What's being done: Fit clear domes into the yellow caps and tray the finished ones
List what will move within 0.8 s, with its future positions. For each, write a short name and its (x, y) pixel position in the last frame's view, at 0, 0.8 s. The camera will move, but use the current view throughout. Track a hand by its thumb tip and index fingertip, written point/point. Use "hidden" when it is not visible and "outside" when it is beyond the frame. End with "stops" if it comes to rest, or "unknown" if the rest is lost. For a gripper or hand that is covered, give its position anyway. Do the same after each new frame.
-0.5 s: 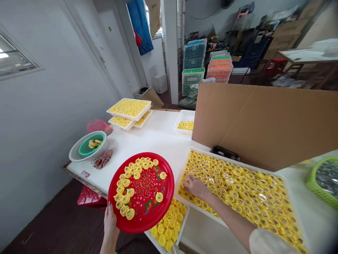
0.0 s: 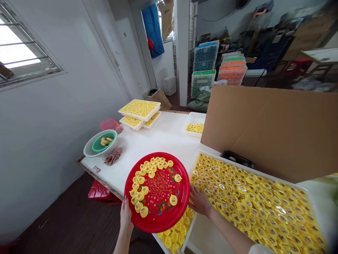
round red floral platter: (167, 192) (201, 196)
batch of yellow domed caps: (155, 175) (183, 173)
right hand: (187, 200)/(186, 191) (172, 205)/(164, 186)

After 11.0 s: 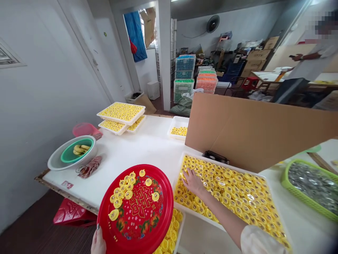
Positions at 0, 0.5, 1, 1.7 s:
round red floral platter: hidden (141, 206) (162, 204) (175, 208)
batch of yellow domed caps: hidden (127, 189) (146, 183) (156, 189)
right hand: (183, 178)/(183, 172) (182, 187)/(184, 179) (164, 197)/(167, 177) (167, 203)/(161, 183)

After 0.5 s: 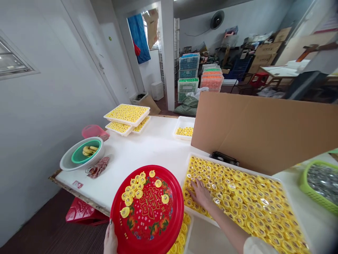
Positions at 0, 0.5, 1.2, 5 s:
round red floral platter: (148, 208) (169, 207) (183, 211) (186, 210)
batch of yellow domed caps: (134, 190) (153, 184) (162, 191) (163, 194)
left hand: (114, 222)/(117, 218) (133, 212)/(135, 208) (142, 213)/(144, 208) (142, 212)/(144, 207)
right hand: (190, 189)/(191, 181) (171, 200)/(174, 179) (174, 206)/(168, 185) (166, 205)/(158, 182)

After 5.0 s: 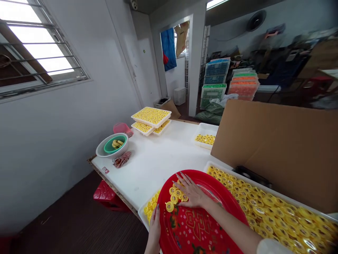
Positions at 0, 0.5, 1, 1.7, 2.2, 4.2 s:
round red floral platter: (200, 219) (202, 219) (200, 221) (201, 221) (200, 220) (173, 207)
batch of yellow domed caps: (177, 195) (178, 198) (185, 204) (187, 202) (184, 200) (153, 197)
left hand: (156, 207)/(158, 203) (160, 207)/(160, 203) (159, 205)/(160, 202) (161, 203)/(162, 200) (161, 202)/(162, 200) (142, 203)/(146, 202)
right hand: (179, 207)/(174, 182) (181, 211)/(174, 190) (188, 220)/(184, 196) (190, 211)/(187, 199) (188, 208)/(184, 198) (233, 204)/(230, 197)

